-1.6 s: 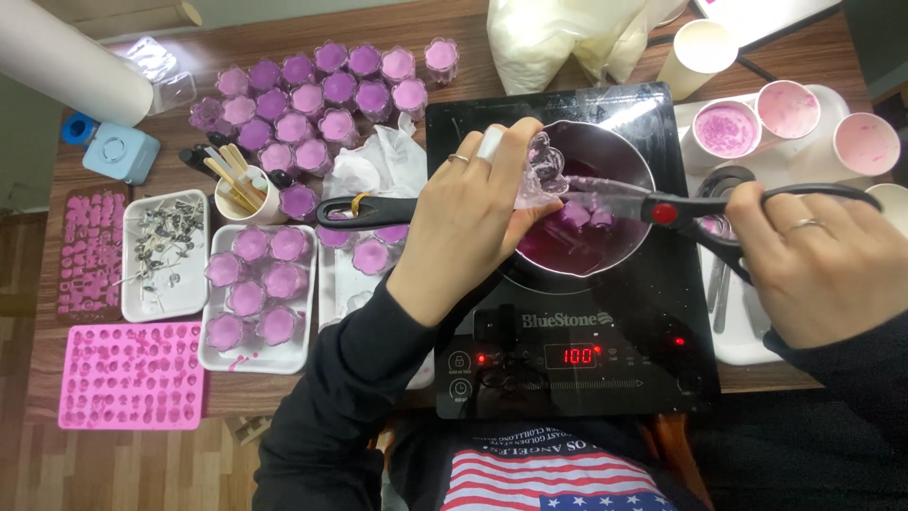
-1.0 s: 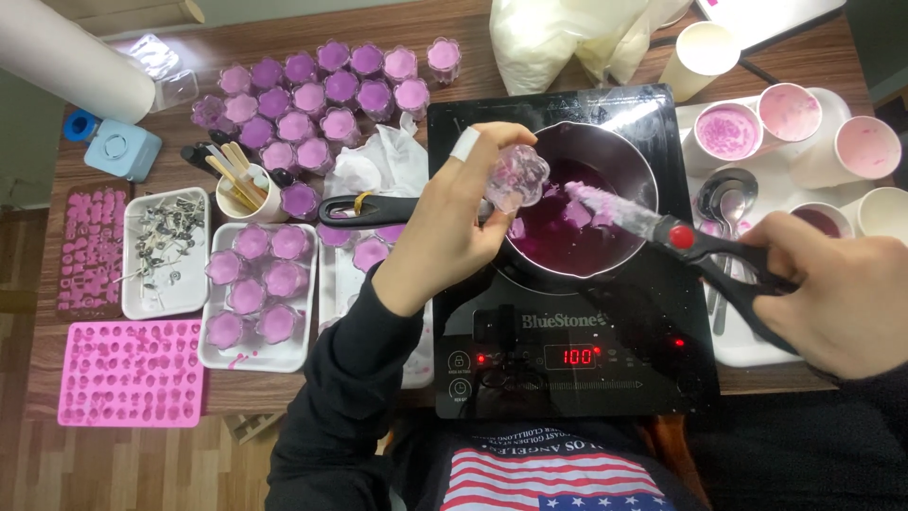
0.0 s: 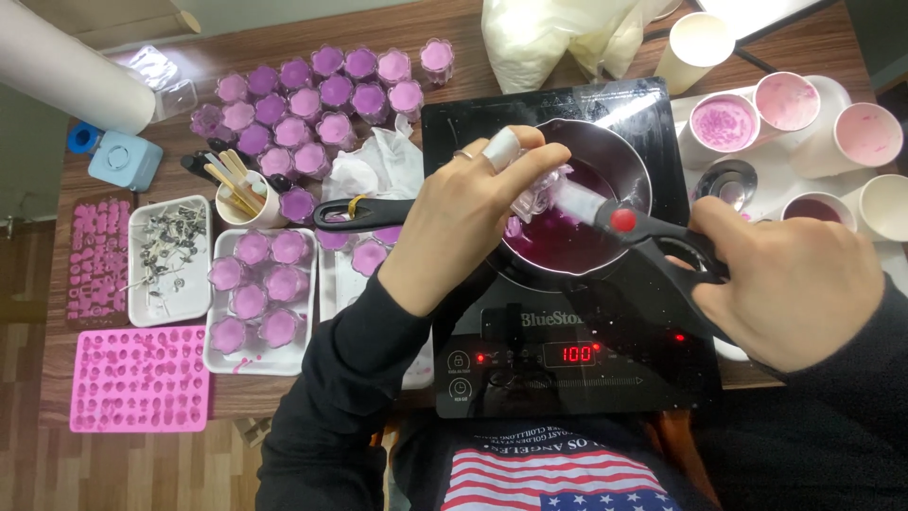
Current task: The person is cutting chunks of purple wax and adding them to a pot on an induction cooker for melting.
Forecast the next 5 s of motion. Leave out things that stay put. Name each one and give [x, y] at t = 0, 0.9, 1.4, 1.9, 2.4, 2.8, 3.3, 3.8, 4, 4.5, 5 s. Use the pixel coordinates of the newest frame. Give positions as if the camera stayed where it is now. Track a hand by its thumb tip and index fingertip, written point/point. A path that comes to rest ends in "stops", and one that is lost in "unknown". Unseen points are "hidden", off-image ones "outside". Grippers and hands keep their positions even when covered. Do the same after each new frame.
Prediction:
black-handled scissors with red pivot: [645, 229] [626, 222] [646, 220] [637, 218] stops
clear flower-shaped candle cup: [538, 190] [535, 179] [521, 178] [533, 177] [537, 176] [533, 168] [537, 176] [531, 173] [532, 173] [530, 170] [526, 175]
left hand: [503, 180]/[558, 146] [508, 165]/[543, 132] [503, 182]/[536, 131] [495, 176]/[538, 133] [507, 171]/[546, 130] [533, 177]/[546, 125] [535, 189]/[554, 135] [530, 184]/[547, 126] [532, 180]/[548, 127] [526, 184]/[544, 122] [520, 188]/[544, 140]
right hand: [699, 275]/[709, 242] [663, 255]/[704, 244] [697, 254]/[728, 237] [689, 251]/[713, 242] [692, 254]/[713, 247] [679, 239]/[705, 240] [692, 262]/[715, 246] [688, 250]/[712, 243] [691, 253]/[714, 243] [684, 247]/[715, 246] [682, 245]/[712, 244]

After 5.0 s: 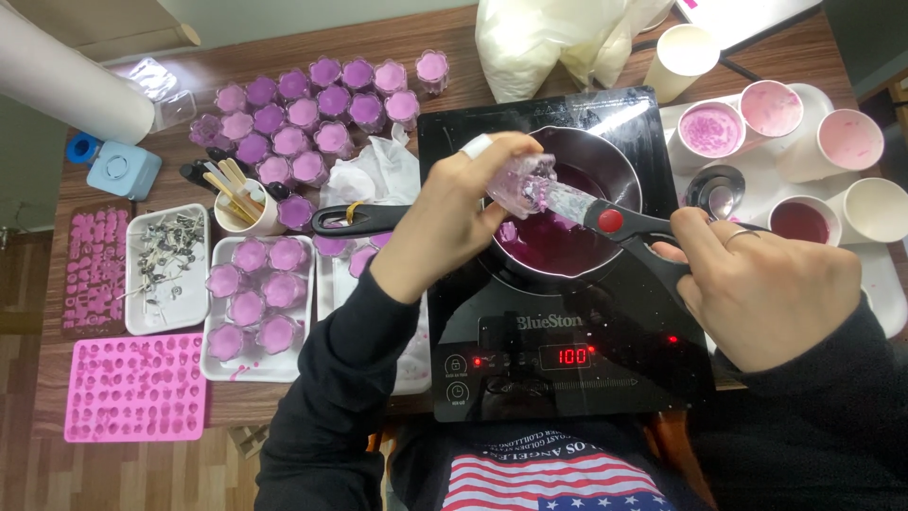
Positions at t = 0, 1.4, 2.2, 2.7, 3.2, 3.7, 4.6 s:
black-handled scissors with red pivot: [630, 229] [631, 231] [661, 232] [667, 231] [649, 239] [647, 233] [653, 227]
clear flower-shaped candle cup: [521, 183] [538, 190] [531, 174] [519, 189] [540, 197] [551, 195] [549, 187]
left hand: [516, 196]/[539, 148] [523, 176]/[548, 157] [504, 159]/[529, 121] [530, 214]/[526, 151] [509, 211]/[550, 154] [522, 198]/[557, 153] [526, 180]/[550, 144]
right hand: [674, 250]/[703, 250] [676, 262]/[708, 258] [715, 267]/[730, 231] [720, 270]/[727, 227] [681, 276]/[716, 252] [696, 288]/[715, 254] [701, 276]/[715, 234]

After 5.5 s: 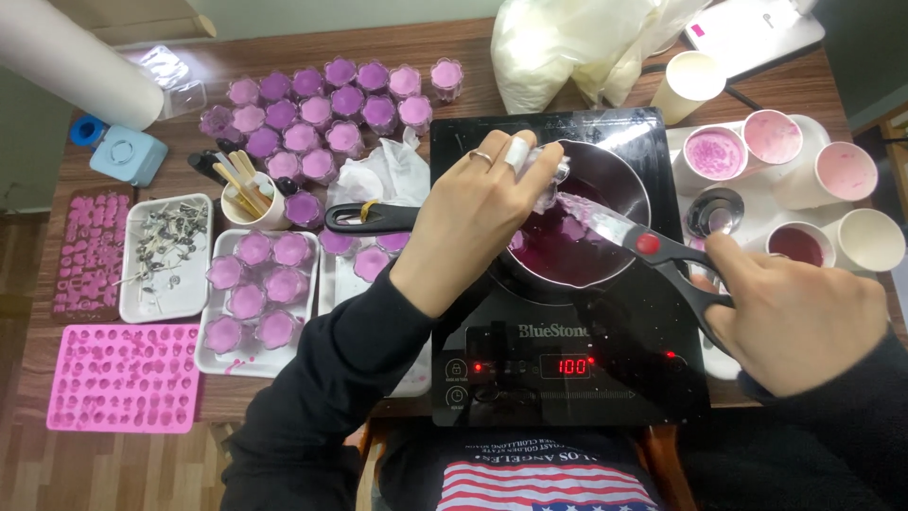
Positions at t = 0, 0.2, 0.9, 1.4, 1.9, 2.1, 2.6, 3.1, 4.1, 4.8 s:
black-handled scissors with red pivot: [664, 253] [682, 254] [574, 319] [437, 358] [410, 348] [414, 343] [420, 338] [422, 335] [440, 350] [607, 343]
clear flower-shaped candle cup: [548, 180] [524, 192] [458, 290] [299, 344] [295, 318] [305, 310] [324, 303] hidden hidden [316, 307]
clear flower-shaped candle cup: [372, 264] [372, 264] [372, 264] [372, 264] [372, 264] [372, 264] [372, 264] [372, 264] [329, 305] [437, 287]
left hand: [518, 179]/[547, 138] [519, 225]/[512, 158] [480, 318]/[442, 256] [321, 361]/[276, 318] [314, 332]/[273, 297] [320, 329]/[287, 288] [325, 321]/[308, 288] [360, 293]/[319, 255] [325, 320]/[296, 275] [427, 324]/[407, 250]
right hand: [718, 307]/[733, 278] [692, 302]/[719, 265] [559, 370]/[559, 347] [429, 411]/[436, 384] [407, 398]/[416, 377] [407, 389]/[420, 370] [413, 384]/[429, 361] [414, 379]/[430, 357] [429, 394]/[443, 360] [585, 369]/[609, 336]

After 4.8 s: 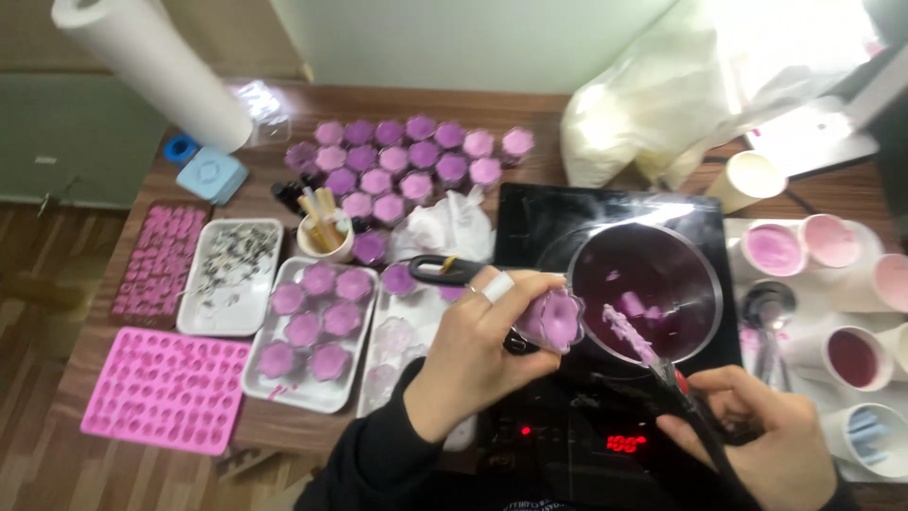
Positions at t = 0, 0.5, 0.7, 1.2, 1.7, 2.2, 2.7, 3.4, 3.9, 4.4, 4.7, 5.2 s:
black-handled scissors with red pivot: [685, 399] [737, 339] [737, 329] [742, 311] [740, 299] [727, 297] [715, 293] [709, 295] [707, 296] [715, 301] [720, 303] [732, 306]
clear flower-shaped candle cup: [553, 319] [614, 281] [624, 277] [625, 269] [626, 266] [631, 270] [634, 266] [634, 260] [633, 259] [640, 262] [643, 259] [643, 249]
left hand: [554, 350]/[559, 280] [617, 302]/[635, 248] [620, 280]/[642, 248] [620, 260]/[632, 244] [610, 252]/[626, 241] [617, 254]/[629, 246] [618, 248]/[623, 244] [627, 246]/[624, 240] [600, 243]/[619, 234] [616, 260]/[628, 241] [621, 237]/[622, 238] [639, 232]/[631, 228]
right hand: [662, 422]/[687, 392] [772, 377]/[770, 327] [762, 364]/[776, 312] [764, 346]/[785, 288] [776, 324]/[793, 281] [746, 320]/[774, 280] [734, 312]/[764, 282] [732, 316]/[753, 284] [739, 319]/[760, 296] [737, 320]/[765, 299] [763, 327]/[780, 301] [767, 334]/[791, 299]

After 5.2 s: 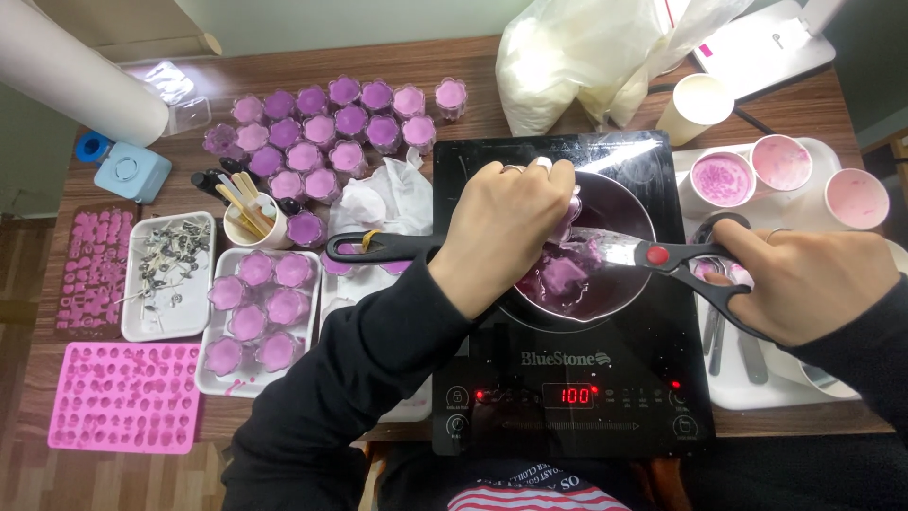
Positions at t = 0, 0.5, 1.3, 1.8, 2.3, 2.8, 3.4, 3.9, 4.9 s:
black-handled scissors with red pivot: [677, 260] [705, 263] [679, 272] [669, 270] [653, 260] [679, 261] [688, 252] [689, 252] [684, 279]
clear flower-shaped candle cup: [565, 216] [550, 206] [554, 227] [555, 229] [564, 225] [553, 220] [539, 204] [535, 210] [565, 228]
left hand: [558, 198]/[547, 195] [534, 217]/[548, 173] [538, 220]/[554, 200] [531, 212]/[541, 211] [542, 197]/[546, 200] [537, 192]/[538, 195] [523, 228]/[539, 168] [528, 239]/[540, 173] [558, 261]/[537, 219]
right hand: [713, 286]/[737, 246] [721, 313]/[748, 275] [681, 324]/[717, 277] [669, 323]/[705, 274] [652, 313]/[690, 271] [684, 316]/[719, 270] [730, 289]/[747, 241] [737, 282]/[753, 252] [703, 329]/[732, 306]

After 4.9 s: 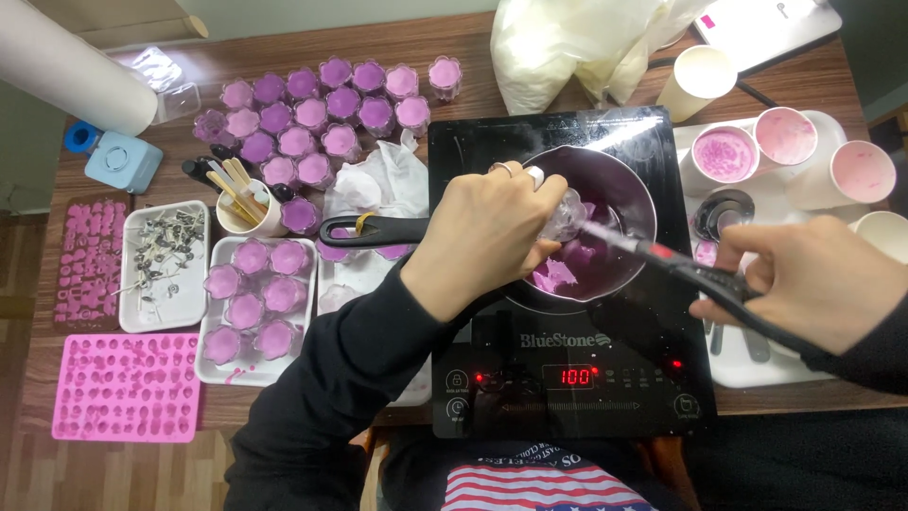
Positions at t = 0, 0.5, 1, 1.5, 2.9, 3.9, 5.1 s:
black-handled scissors with red pivot: [684, 264] [690, 260] [695, 271] [690, 273] [678, 270] [626, 293] [434, 342]
clear flower-shaped candle cup: [562, 214] [563, 211] [559, 217] [569, 216] [582, 214] [526, 238] [308, 314]
left hand: [555, 248]/[533, 205] [546, 231]/[536, 196] [556, 244]/[553, 185] [548, 231]/[557, 199] [554, 207]/[560, 200] [544, 266]/[519, 202] [327, 332]/[293, 281]
right hand: [703, 315]/[733, 291] [706, 312]/[745, 290] [718, 326]/[750, 307] [705, 325]/[738, 301] [692, 325]/[734, 297] [611, 342]/[623, 315] [429, 389]/[441, 364]

